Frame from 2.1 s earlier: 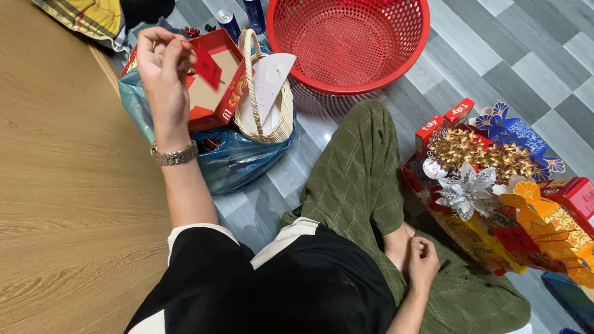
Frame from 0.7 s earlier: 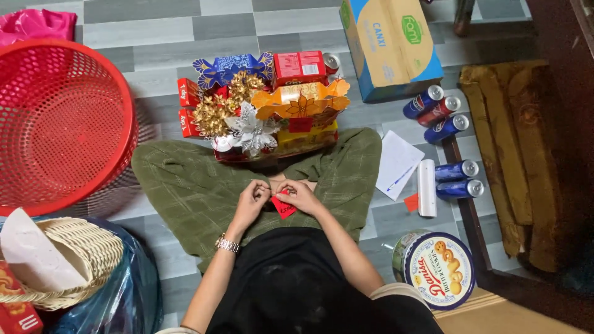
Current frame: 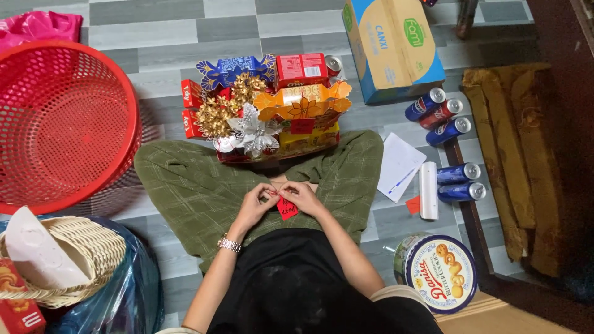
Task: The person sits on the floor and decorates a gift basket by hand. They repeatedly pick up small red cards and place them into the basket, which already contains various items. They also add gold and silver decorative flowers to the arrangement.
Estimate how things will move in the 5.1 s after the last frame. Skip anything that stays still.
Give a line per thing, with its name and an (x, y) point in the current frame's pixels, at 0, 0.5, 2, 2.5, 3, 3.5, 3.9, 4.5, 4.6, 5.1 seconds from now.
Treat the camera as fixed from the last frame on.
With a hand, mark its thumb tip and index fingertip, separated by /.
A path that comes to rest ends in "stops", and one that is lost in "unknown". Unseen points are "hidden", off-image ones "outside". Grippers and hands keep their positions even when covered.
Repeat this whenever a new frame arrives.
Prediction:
red calligraphy tag: (287, 208) (288, 209) (290, 199) (304, 192) (325, 138) (321, 127) stops
left hand: (279, 201)/(276, 192) (279, 206)/(279, 201) (286, 203)/(285, 201) (293, 198)/(294, 195) (314, 153)/(312, 144) (314, 145)/(307, 138) stops
right hand: (280, 195)/(279, 192) (285, 192)/(285, 193) (296, 179)/(294, 180) (307, 173)/(308, 172) (329, 110)/(328, 111) (321, 94)/(320, 95) (320, 94)/(319, 94) (320, 97)/(320, 96) (321, 97)/(321, 97) (328, 115)/(330, 115)

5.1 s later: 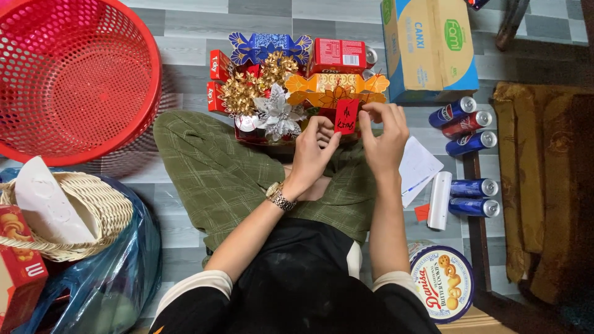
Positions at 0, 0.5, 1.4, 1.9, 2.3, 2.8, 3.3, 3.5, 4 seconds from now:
left hand: (338, 134)/(330, 127) (339, 136)/(331, 128) (339, 138)/(330, 131) (335, 141)/(329, 135) (320, 170)/(320, 163) (279, 187)/(283, 187) (217, 182)/(223, 190) (122, 206)/(128, 203) outside
right hand: (361, 108)/(363, 108) (347, 101)/(352, 89) (346, 103)/(352, 91) (350, 111)/(355, 100) (322, 162)/(321, 158) (300, 178)/(300, 175) (300, 181)/(301, 178) (300, 185)/(302, 182) (300, 186)/(302, 183)

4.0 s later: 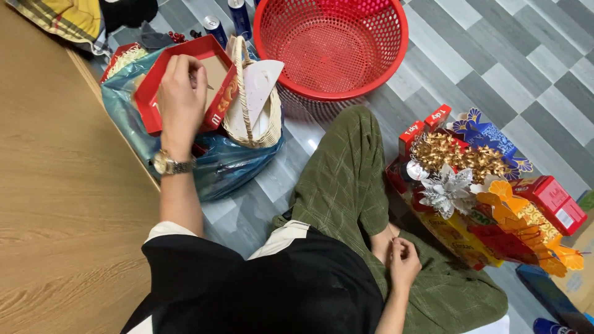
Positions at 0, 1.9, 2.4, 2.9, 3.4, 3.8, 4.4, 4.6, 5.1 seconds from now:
pair of red calligraphy tags: hidden hidden hidden hidden (157, 33) (209, 30) (323, 71) (350, 80) (386, 92)
right hand: (397, 241)/(398, 241) (402, 238)/(402, 235) (399, 237)/(400, 233) (407, 237)/(407, 232) stops

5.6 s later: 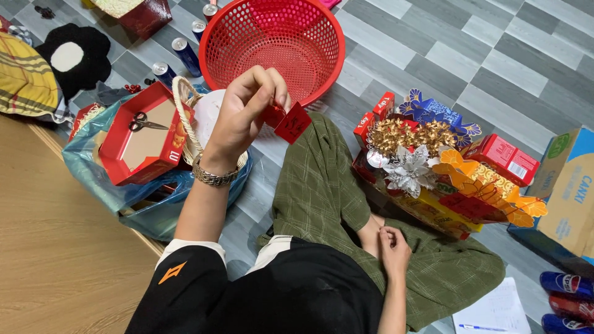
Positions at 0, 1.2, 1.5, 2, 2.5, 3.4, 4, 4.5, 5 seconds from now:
pair of red calligraphy tags: (289, 121) (365, 230) (367, 230) (368, 231) (375, 238) (365, 241) (366, 242) (376, 242) (387, 243)
left hand: (270, 90)/(265, 99) (367, 210)/(363, 212) (370, 226)/(371, 217) (368, 223)/(369, 221) (367, 228)/(372, 223) (369, 229)/(367, 225) (370, 231)/(374, 226) (373, 231)/(376, 228) (392, 236)/(395, 235)
right hand: (382, 232)/(384, 230) (364, 234)/(375, 225) (380, 231)/(383, 227) (385, 232)/(385, 230) (382, 235)/(384, 230) (378, 234)/(377, 234) (375, 235)/(376, 229) (373, 240)/(376, 234) (381, 241)/(384, 240)

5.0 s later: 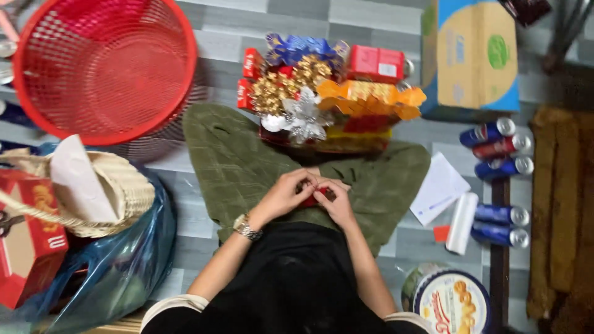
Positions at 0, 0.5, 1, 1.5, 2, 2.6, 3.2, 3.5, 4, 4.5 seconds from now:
pair of red calligraphy tags: (316, 195) (346, 182) (353, 164) (355, 149) (359, 135) (360, 131) (360, 132) (360, 133) (355, 136) (350, 132)
left hand: (312, 190)/(314, 188) (342, 167)/(345, 168) (357, 138)/(361, 136) (360, 120)/(362, 118) (363, 103)/(366, 100) (360, 99)/(364, 93) (357, 98)/(363, 92) (350, 97)/(356, 91) (342, 110)/(352, 89) (344, 108)/(352, 90)
right hand: (313, 194)/(316, 190) (343, 176)/(347, 172) (351, 157)/(356, 155) (352, 150)/(351, 149) (353, 144)/(355, 138) (354, 142)/(357, 135) (355, 142)/(358, 135) (354, 143)/(357, 138) (349, 146)/(351, 140) (343, 148)/(345, 139)

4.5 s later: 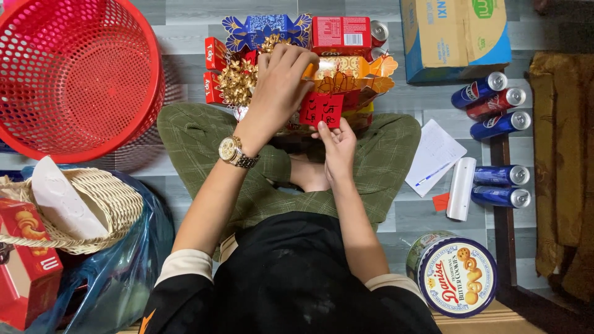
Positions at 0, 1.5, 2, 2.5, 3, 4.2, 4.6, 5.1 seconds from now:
pair of red calligraphy tags: (321, 109) (321, 95) stops
orange candy-shaped gift box: (340, 72) (341, 67) (338, 70) (342, 67) (344, 67) (355, 52) stops
left hand: (312, 83)/(316, 60) (292, 67)/(284, 39) (285, 78)/(285, 58) (287, 75)/(287, 53) (289, 76)/(288, 55) (117, 143)/(115, 140) outside (25, 262)/(9, 282)
right hand: (321, 126)/(322, 115) (382, 127)/(385, 120) (390, 80)/(390, 80) (395, 74)/(395, 76) (394, 75)/(396, 76) (304, 170)/(306, 166) (296, 164)/(298, 161) (298, 165)/(301, 162)

